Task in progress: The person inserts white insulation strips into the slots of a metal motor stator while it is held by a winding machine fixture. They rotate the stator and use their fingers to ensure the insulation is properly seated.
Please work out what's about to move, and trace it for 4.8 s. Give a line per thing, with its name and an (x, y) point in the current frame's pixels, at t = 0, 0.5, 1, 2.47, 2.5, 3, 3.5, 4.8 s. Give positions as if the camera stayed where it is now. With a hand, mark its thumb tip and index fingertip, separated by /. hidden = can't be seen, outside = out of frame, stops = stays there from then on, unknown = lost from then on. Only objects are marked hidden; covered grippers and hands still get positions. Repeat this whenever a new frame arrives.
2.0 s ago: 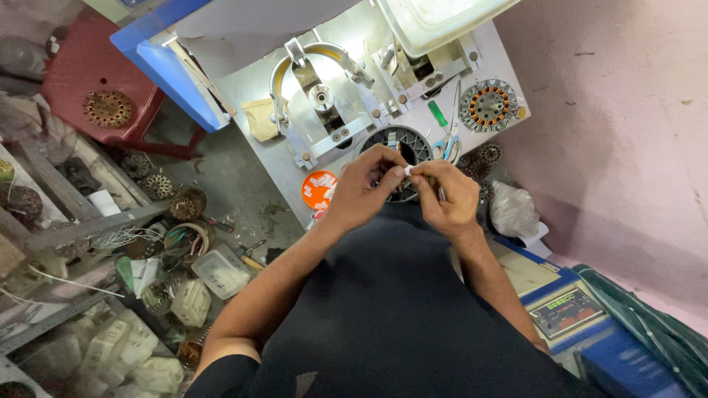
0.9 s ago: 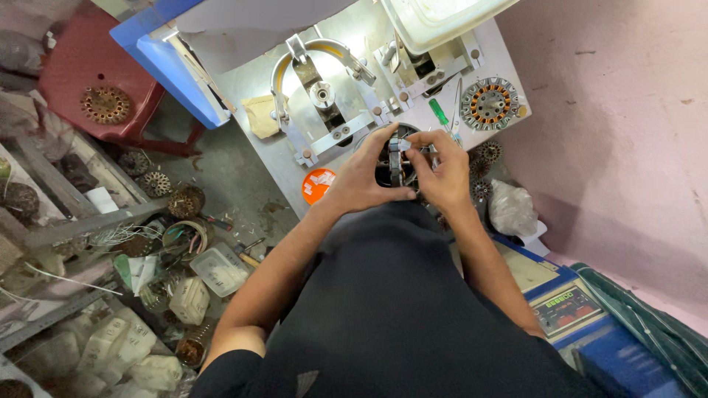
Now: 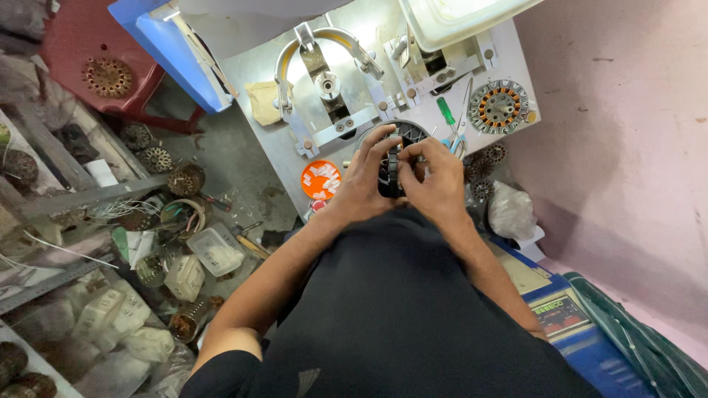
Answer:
copper-wound motor stator with shaft: (393, 167) (396, 159) (390, 166) (377, 151) (377, 151) (377, 151) (377, 151) (384, 169)
white insulation strip: hidden hidden hidden (395, 182) (396, 185) (402, 179) (394, 172) (390, 154)
left hand: (410, 201)/(397, 137) (382, 167)/(381, 157) (381, 167)/(382, 161) (390, 185)/(398, 174) (391, 185)/(399, 171) (395, 184)/(395, 177) (386, 176)/(384, 168) (400, 201)/(391, 141)
right hand: (404, 161)/(404, 153) (406, 166)/(408, 157) (401, 169)/(400, 159) (404, 194)/(403, 188) (405, 193)/(405, 187) (405, 185)/(411, 180) (402, 178)/(406, 172) (398, 165)/(397, 157)

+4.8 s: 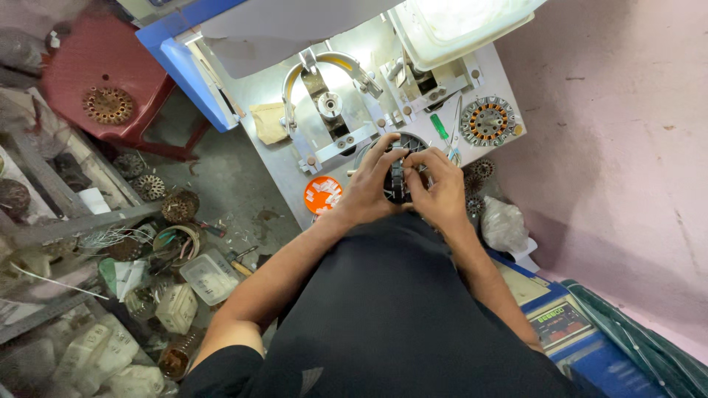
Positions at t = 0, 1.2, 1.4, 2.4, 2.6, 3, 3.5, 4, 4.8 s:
copper-wound motor stator with shaft: (397, 175) (394, 169) (392, 169) (405, 149) stops
bunch of white insulation strips: hidden hidden hidden (426, 195) (423, 200) (424, 201) (422, 203) (440, 190) hidden
left hand: (412, 206)/(403, 149) (386, 174)/(386, 167) (386, 173)/(384, 164) (415, 192)/(414, 183) (416, 198)/(422, 182) (415, 198)/(414, 189) (408, 201)/(410, 192) (410, 176)/(408, 169) (399, 193)/(398, 186)
right hand: (411, 171)/(409, 163) (406, 173)/(403, 164) (405, 168)/(402, 161) (443, 153)/(415, 171) (446, 156)/(414, 167) (440, 159)/(406, 170) (435, 160)/(401, 178) (416, 179)/(421, 173) (409, 188)/(411, 171)

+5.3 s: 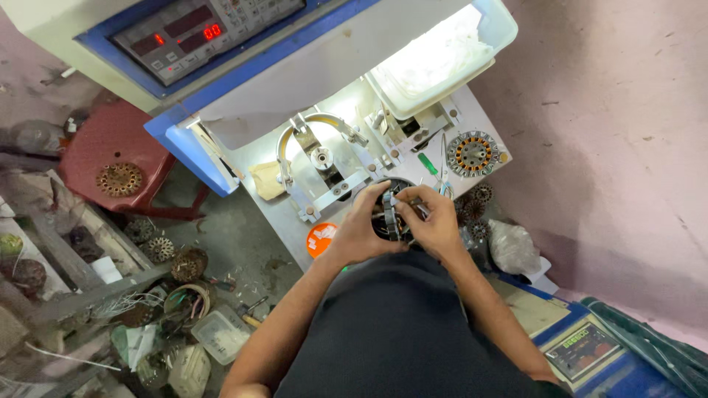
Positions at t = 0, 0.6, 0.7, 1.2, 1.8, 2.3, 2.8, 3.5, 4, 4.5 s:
copper-wound motor stator with shaft: (391, 212) (386, 204) (384, 201) (384, 204) (382, 203) (382, 192) (382, 192) (384, 207) stops
left hand: (405, 248)/(389, 182) (395, 232)/(384, 183) (386, 218)/(381, 190) (377, 211)/(377, 204) (375, 209)/(373, 196) (390, 214)/(388, 204) (387, 214)/(386, 205) (392, 218)/(381, 194) (406, 237)/(382, 182) (392, 221)/(378, 185)

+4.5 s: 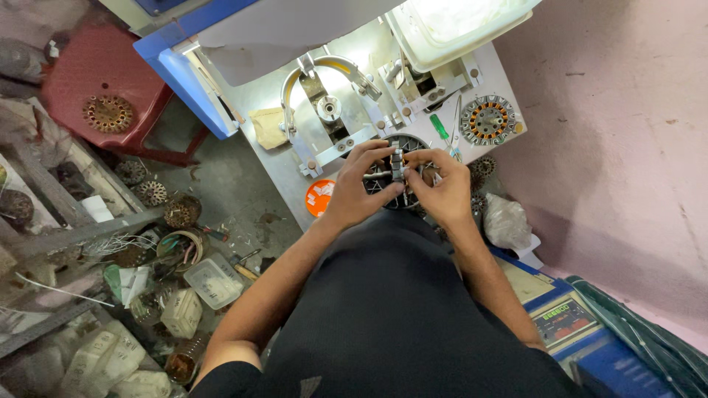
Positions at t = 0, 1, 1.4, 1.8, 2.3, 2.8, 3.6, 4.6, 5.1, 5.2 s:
copper-wound motor stator with shaft: (397, 172) (398, 161) (398, 161) (398, 161) (397, 170) (396, 170) (397, 158) (398, 169) stops
white insulation strip: hidden (406, 184) (405, 188) (403, 181) (404, 175) (404, 169) hidden hidden hidden hidden
white insulation strip: hidden hidden hidden hidden hidden hidden (409, 185) (406, 174) (404, 169) (402, 169)
left hand: (403, 188)/(392, 149) (401, 187)/(400, 176) (402, 191)/(400, 184) (400, 190)/(400, 182) (395, 178)/(388, 167) (395, 180)/(388, 167) (408, 191)/(404, 182) (395, 178)/(387, 166) (391, 177)/(388, 167) (388, 174)/(389, 166)
right hand: (410, 172)/(410, 158) (411, 189)/(414, 182) (410, 190)/(413, 185) (410, 185)/(409, 173) (410, 174)/(407, 166) (406, 171)/(411, 165) (415, 187)/(418, 184) (411, 170)/(408, 164) stops

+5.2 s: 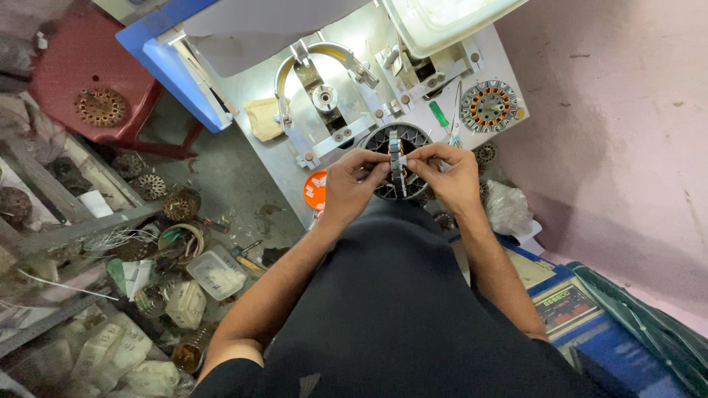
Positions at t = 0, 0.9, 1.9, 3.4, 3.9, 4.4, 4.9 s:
copper-wound motor stator with shaft: (396, 161) (404, 183) (398, 177) (389, 156) (389, 156) (390, 164) (394, 168)
white insulation strip: hidden hidden hidden (406, 168) (400, 173) (405, 154) (405, 153)
left hand: (388, 166)/(388, 157) (436, 206)/(438, 178) (491, 325)/(506, 306) (399, 174)/(396, 166) (393, 179)/(390, 172) (407, 190)/(389, 132) (407, 199)/(397, 135)
right hand: (410, 163)/(411, 155) (416, 163)/(412, 157) (404, 168)/(408, 157) (416, 169)/(418, 161) (407, 175)/(408, 174) (412, 159)/(411, 145) (412, 158)/(414, 146)

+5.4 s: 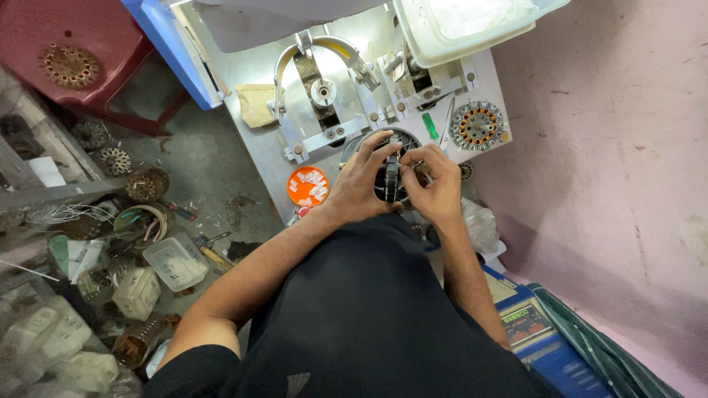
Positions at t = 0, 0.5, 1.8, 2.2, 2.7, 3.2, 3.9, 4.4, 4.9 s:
white insulation strip: hidden hidden hidden hidden (411, 167) (401, 163) (432, 173) (408, 172) (388, 168)
left hand: (399, 207)/(397, 145) (385, 167)/(379, 144) (388, 164)/(391, 159) (417, 189)/(418, 181) (403, 163)/(402, 160) (400, 168)/(401, 163) (428, 168)/(426, 160) (410, 177)/(406, 174) (382, 179)/(382, 169)
right hand: (407, 167)/(404, 159) (407, 171)/(411, 154) (407, 165)/(409, 158) (456, 149)/(413, 137) (429, 177)/(423, 162) (401, 179)/(405, 167) (444, 182)/(445, 176) (403, 178)/(407, 166) (387, 174)/(389, 162)

